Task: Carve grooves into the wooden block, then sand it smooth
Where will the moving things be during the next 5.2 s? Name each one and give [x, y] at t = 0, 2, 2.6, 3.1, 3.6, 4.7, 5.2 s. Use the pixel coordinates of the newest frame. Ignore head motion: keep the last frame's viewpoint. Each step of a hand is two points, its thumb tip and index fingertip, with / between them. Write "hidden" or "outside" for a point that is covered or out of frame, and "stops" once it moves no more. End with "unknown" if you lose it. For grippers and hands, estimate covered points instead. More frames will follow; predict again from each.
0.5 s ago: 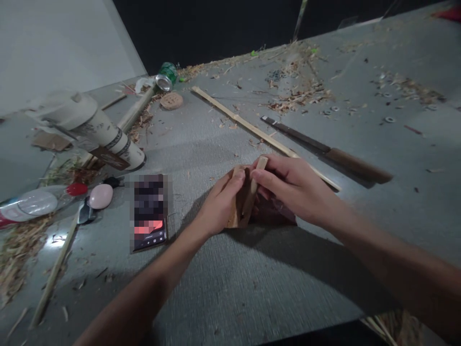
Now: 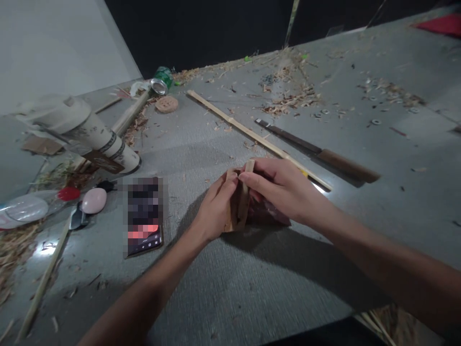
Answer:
carved wooden block: [235, 204] hidden hidden [199, 182] [189, 176] [188, 177] [198, 187]
pointed wooden stick tool: [244, 192] [255, 177] [244, 195] [250, 198] [260, 200] [223, 228] [223, 228]
yellow and black utility knife: [304, 174] [304, 174] [304, 174] [304, 174] [304, 174] [264, 183] [262, 164]
right hand: [239, 173]/[255, 194] [260, 150]/[261, 173] [223, 200]/[245, 221] [229, 202]/[247, 221] [230, 206]/[244, 223] [263, 187]/[251, 178] [253, 168]/[250, 162]

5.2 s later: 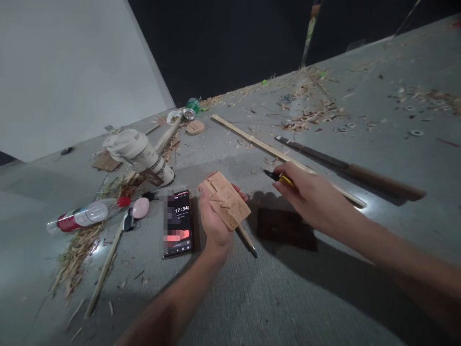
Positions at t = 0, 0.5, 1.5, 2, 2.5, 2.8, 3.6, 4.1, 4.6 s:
carved wooden block: [225, 200] [235, 199] [219, 195] [220, 196] [219, 200] [219, 201] [209, 199] [215, 200] [208, 197]
yellow and black utility knife: [284, 180] [287, 209] [272, 205] [266, 208] [260, 215] [260, 217] [265, 209] [260, 213] [264, 209]
left hand: [200, 186]/[221, 176] [230, 198]/[219, 171] [249, 204]/[225, 173] [244, 204]/[227, 180] [220, 193]/[227, 189] [221, 194]/[228, 191] [213, 198]/[211, 194] [219, 196]/[221, 198] [207, 194]/[205, 194]
right hand: [275, 184]/[272, 178] [259, 210]/[267, 218] [266, 208]/[266, 210] [265, 212]/[268, 215] [260, 218]/[268, 223] [260, 219]/[267, 223] [262, 212]/[264, 214] stops

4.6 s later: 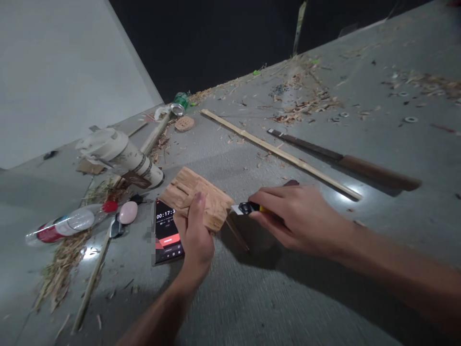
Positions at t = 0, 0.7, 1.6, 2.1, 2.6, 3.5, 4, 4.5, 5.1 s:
carved wooden block: [197, 199] [206, 203] [219, 207] [199, 200] [203, 202] [204, 201] [204, 201] [205, 202] [209, 205]
yellow and black utility knife: [256, 209] [266, 178] [274, 166] [255, 213] [250, 218] [256, 209] [252, 215] [252, 209] [252, 218]
left hand: [196, 195]/[194, 196] [212, 199]/[212, 198] [224, 200]/[228, 202] [200, 197]/[199, 197] [208, 199]/[206, 198] unknown
right hand: [253, 212]/[257, 213] [268, 185]/[272, 186] [274, 176]/[280, 182] [251, 217]/[256, 220] [250, 222]/[255, 224] [253, 212]/[254, 213] [250, 220]/[257, 223] [252, 213]/[259, 218] [252, 223]/[256, 223]

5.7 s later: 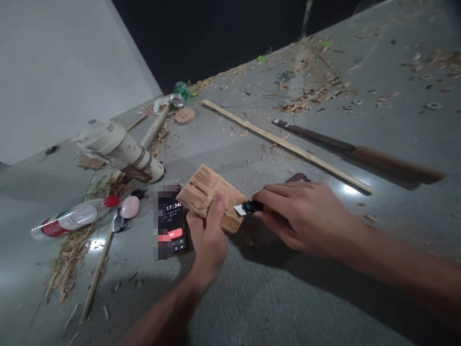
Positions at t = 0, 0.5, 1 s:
yellow and black utility knife: [256, 207] [282, 161] [260, 209]
left hand: [219, 192]/[227, 198] [228, 199]/[233, 203] [218, 192]/[223, 194]
right hand: [260, 210]/[261, 209] [281, 167]/[285, 172] [259, 212]/[261, 211]

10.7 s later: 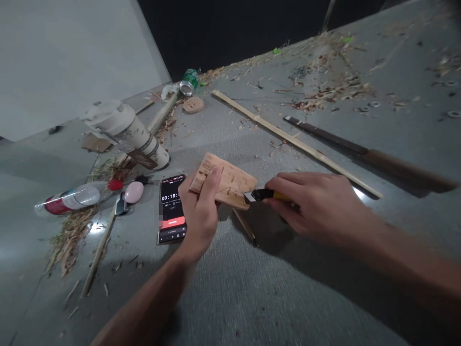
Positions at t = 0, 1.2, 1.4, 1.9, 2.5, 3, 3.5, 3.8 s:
carved wooden block: [224, 182] [218, 195] [218, 193] [211, 193] [213, 195] stops
yellow and black utility knife: [272, 195] [255, 211] [254, 208] [270, 187] [252, 212] [251, 213] [258, 198] [252, 213]
left hand: [218, 166]/[218, 181] [209, 174]/[224, 176] [204, 171]/[218, 172] [195, 170]/[209, 171] [192, 168]/[209, 173] [195, 169]/[210, 173] [201, 172]/[214, 175] [199, 173]/[211, 173]
right hand: [269, 197]/[271, 196] [258, 214]/[261, 213] [256, 212]/[262, 213] [271, 189]/[275, 187] [253, 218]/[263, 222] [254, 218]/[263, 221] [259, 204]/[268, 205] [255, 217]/[262, 219]

